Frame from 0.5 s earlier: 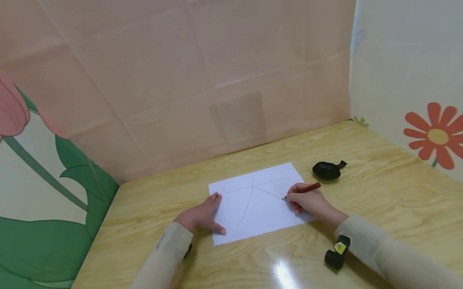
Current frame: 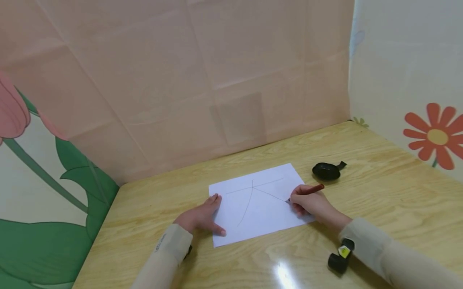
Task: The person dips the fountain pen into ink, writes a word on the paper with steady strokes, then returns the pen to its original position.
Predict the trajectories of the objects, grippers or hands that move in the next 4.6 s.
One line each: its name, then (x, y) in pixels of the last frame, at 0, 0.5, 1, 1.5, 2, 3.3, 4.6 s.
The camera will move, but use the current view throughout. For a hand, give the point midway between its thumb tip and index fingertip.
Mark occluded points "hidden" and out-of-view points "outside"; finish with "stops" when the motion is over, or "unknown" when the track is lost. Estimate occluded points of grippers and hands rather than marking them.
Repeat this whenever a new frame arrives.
dark red fountain pen: (306, 193) (309, 193) (312, 195) (315, 196) (321, 196) (356, 174) (348, 166)
right hand: (300, 199) (303, 200) (306, 201) (308, 203) (313, 203) (346, 166) (360, 170)

